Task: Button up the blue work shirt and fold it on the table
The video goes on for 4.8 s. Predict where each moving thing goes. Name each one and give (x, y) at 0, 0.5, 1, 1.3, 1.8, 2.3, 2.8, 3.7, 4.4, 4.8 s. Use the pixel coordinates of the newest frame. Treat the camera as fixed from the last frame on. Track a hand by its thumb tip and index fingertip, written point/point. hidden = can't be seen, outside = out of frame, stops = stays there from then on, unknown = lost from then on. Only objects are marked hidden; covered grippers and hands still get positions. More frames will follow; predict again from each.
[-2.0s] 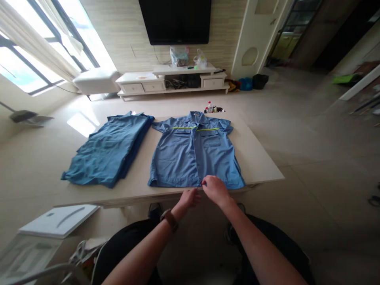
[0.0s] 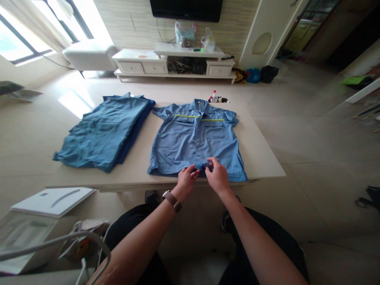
left hand: (195, 165)/(191, 167) (199, 171)/(197, 171) (203, 169)/(201, 170) (200, 169)/(198, 171) (204, 170)/(202, 171) (203, 170)/(202, 171) (203, 172)/(201, 173) (202, 168)/(199, 173) stops
right hand: (208, 168)/(206, 161) (205, 169)/(203, 164) (209, 168)/(208, 163) (209, 166)/(208, 163) (204, 166)/(205, 166) (203, 167)/(203, 168) (203, 169)/(200, 169) (202, 170)/(201, 171) stops

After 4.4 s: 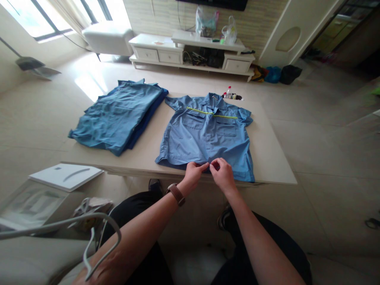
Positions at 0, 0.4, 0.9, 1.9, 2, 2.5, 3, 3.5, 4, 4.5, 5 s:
blue work shirt with yellow stripe: (207, 135) (207, 136) (207, 136) (207, 137) (207, 137) (207, 137) (206, 136) (206, 137) (207, 137) (210, 147) (211, 147)
left hand: (211, 163)/(207, 168) (211, 163)/(208, 168) (212, 163)/(209, 166) (210, 162)/(202, 166) (209, 162)/(200, 166) (209, 161)/(201, 166) (211, 163)/(203, 168) (214, 165)/(205, 168) (205, 163)/(203, 166) (209, 188)/(212, 196) (215, 186)/(215, 191)
right hand: (212, 165)/(212, 168) (212, 164)/(212, 168) (213, 164)/(212, 167) (211, 166)/(210, 169) (210, 165)/(209, 169) (211, 166)/(210, 168) (210, 165)/(211, 169) (210, 164)/(212, 168) (210, 168)/(213, 170) (210, 175)/(207, 171) (215, 176)/(213, 174)

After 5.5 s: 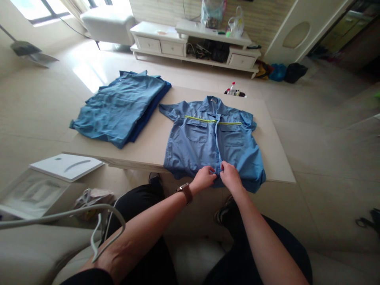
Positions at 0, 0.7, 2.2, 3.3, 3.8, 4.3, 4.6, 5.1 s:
left hand: (214, 177)/(215, 174) (218, 172)/(219, 172) (212, 167)/(216, 167) (216, 162)/(213, 162) stops
right hand: (225, 172)/(220, 170) (226, 172)/(221, 167) (219, 164)/(216, 162) (218, 165)/(215, 163) (218, 165)/(217, 165) (217, 164)/(217, 166) stops

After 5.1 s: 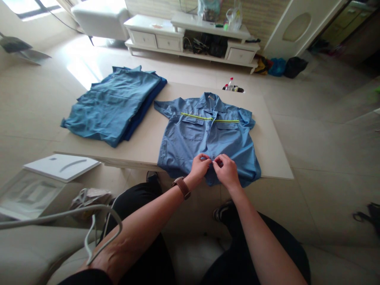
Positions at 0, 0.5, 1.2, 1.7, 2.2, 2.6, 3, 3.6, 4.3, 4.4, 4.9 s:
left hand: (211, 162)/(209, 159) (214, 164)/(210, 159) (213, 167)/(211, 160) (213, 167)/(212, 160) (213, 165)/(210, 164) (213, 165)/(209, 169) (212, 166)/(209, 170) (212, 166)/(208, 170) (212, 161)/(209, 167) stops

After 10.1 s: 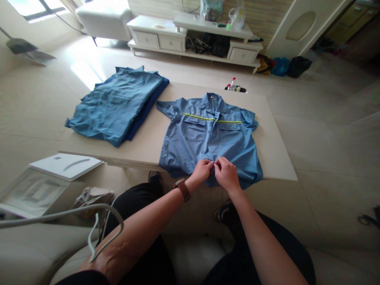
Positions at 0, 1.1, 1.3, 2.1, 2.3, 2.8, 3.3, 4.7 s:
left hand: (213, 163)/(213, 169) (213, 163)/(213, 168) (213, 163)/(213, 168) (214, 162)/(212, 168) (214, 162)/(212, 167) (213, 164)/(211, 167) (214, 167)/(210, 169) (215, 172)/(212, 172)

